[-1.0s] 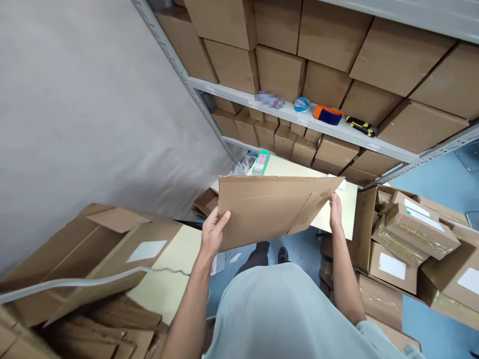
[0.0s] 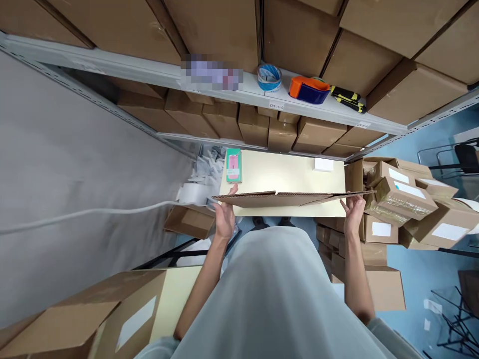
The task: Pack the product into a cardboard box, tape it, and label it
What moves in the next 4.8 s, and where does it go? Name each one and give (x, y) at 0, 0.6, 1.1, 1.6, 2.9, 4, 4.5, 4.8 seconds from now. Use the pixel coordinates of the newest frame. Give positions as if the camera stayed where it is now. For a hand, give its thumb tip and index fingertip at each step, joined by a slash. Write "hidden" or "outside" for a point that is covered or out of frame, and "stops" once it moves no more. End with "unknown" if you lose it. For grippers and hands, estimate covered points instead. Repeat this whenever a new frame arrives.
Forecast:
long plain cardboard box: (292, 198) (280, 199) (293, 192) (290, 189) (288, 187) (288, 187) (285, 187) (293, 187)
left hand: (212, 203)/(238, 189) (211, 194)/(234, 181) (231, 198)/(245, 184) (230, 194)/(247, 184) (272, 191)/(249, 159) (267, 178)/(262, 175) (269, 166)/(266, 163) (271, 165)/(281, 160)
right hand: (359, 201)/(353, 196) (356, 190)/(343, 186) unknown

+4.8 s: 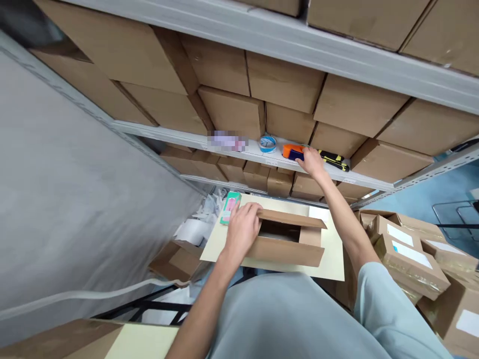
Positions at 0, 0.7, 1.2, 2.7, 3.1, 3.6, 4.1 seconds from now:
long plain cardboard box: (286, 237) (295, 232) (288, 237) stops
orange and blue tape dispenser: (294, 153) (281, 181) (262, 243) (258, 233) (250, 226) (258, 211) (258, 219)
left hand: (253, 218)/(263, 214) (241, 227)/(250, 224) (196, 264)/(206, 238) (182, 239)/(190, 244) (190, 228)/(197, 232) (196, 227)/(195, 233) (209, 223)/(208, 227)
right hand: (298, 161)/(302, 154) (280, 193)/(291, 184) (264, 258)/(271, 251) (257, 253)/(282, 244) (250, 239)/(273, 237) (258, 220)/(279, 222) (259, 226)/(277, 230)

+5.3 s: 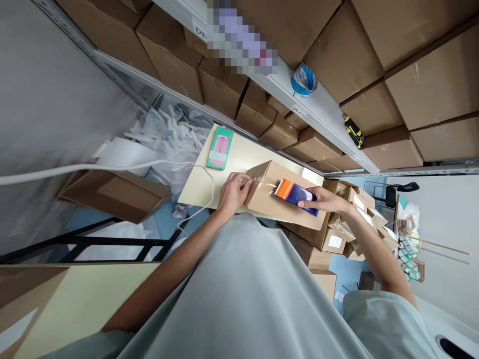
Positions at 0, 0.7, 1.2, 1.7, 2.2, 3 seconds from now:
long plain cardboard box: (281, 194) (294, 201) (305, 201) (311, 201) stops
orange and blue tape dispenser: (296, 195) (308, 202) (346, 211) (365, 222) (360, 218) (337, 210)
left hand: (253, 180)/(248, 177) (279, 206)/(269, 164) (284, 207)/(279, 169) (285, 206)/(274, 167) (290, 205)/(272, 167) (288, 203)/(274, 170)
right hand: (297, 209)/(304, 205) (299, 208)/(305, 208) (336, 220)/(334, 221) (364, 230)/(358, 230) (357, 226)/(353, 225) (329, 216)/(327, 215)

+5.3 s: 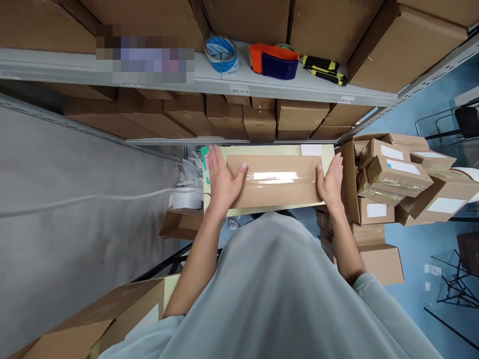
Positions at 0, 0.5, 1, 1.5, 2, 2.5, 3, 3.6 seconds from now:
long plain cardboard box: (273, 181) (268, 179) (273, 180) (263, 182) (270, 165) (273, 194) (271, 215) (162, 358)
left hand: (250, 163)/(229, 144) (248, 162)/(224, 149) (223, 152)/(240, 158) (167, 164)/(212, 165) (197, 178)/(225, 176) (223, 187)/(225, 184) (206, 236)/(208, 237) outside
right hand: (316, 163)/(328, 152) (302, 157)/(316, 145) unknown

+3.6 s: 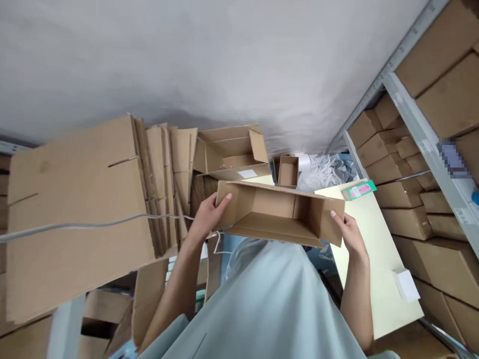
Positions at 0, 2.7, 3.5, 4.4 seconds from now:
long plain cardboard box: (278, 214) (231, 189) (235, 187) (237, 197)
open cardboard box with white label: (232, 153) (232, 153) (232, 153) (245, 160)
clear plastic cushioning wrap: hidden hidden (258, 188) (251, 197)
left hand: (234, 195)/(232, 197) (206, 177)/(219, 179) (208, 179)/(218, 172) (208, 186)/(213, 175)
right hand: (332, 211)/(329, 215) (217, 171)/(218, 165) (251, 190)/(247, 180) (273, 148)/(276, 153)

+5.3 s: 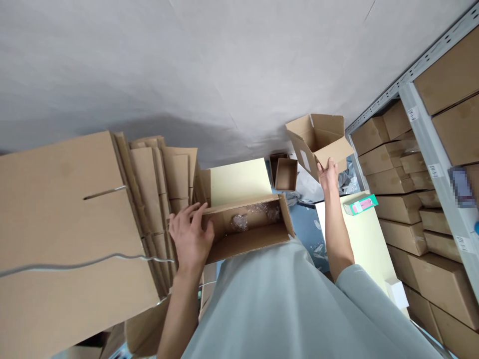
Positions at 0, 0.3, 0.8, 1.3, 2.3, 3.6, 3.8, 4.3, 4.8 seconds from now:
long plain cardboard box: (241, 227) (236, 229) (233, 231) (289, 241) (395, 275) (437, 280) (448, 288) (435, 289) (391, 275)
green and pink product box: (361, 204) (361, 204) (361, 204) (361, 204) (361, 204) (375, 197) (411, 208) (390, 278) (381, 264)
open cardboard box with white label: (318, 143) (311, 182) stops
left hand: (209, 217)/(208, 203) (196, 222)/(168, 208) (190, 241)/(167, 227) (245, 228)/(242, 202) (383, 232)/(375, 222) (380, 214)/(376, 202) (415, 234)/(418, 211) (410, 274)/(431, 280) (408, 272)/(421, 267)
right hand: (331, 154)/(324, 158) (300, 183)/(300, 184) (286, 222)/(291, 220) (351, 277)/(344, 275) (446, 339)/(438, 334) (465, 291)/(459, 283) outside (428, 330)/(448, 317) (425, 324)/(443, 316)

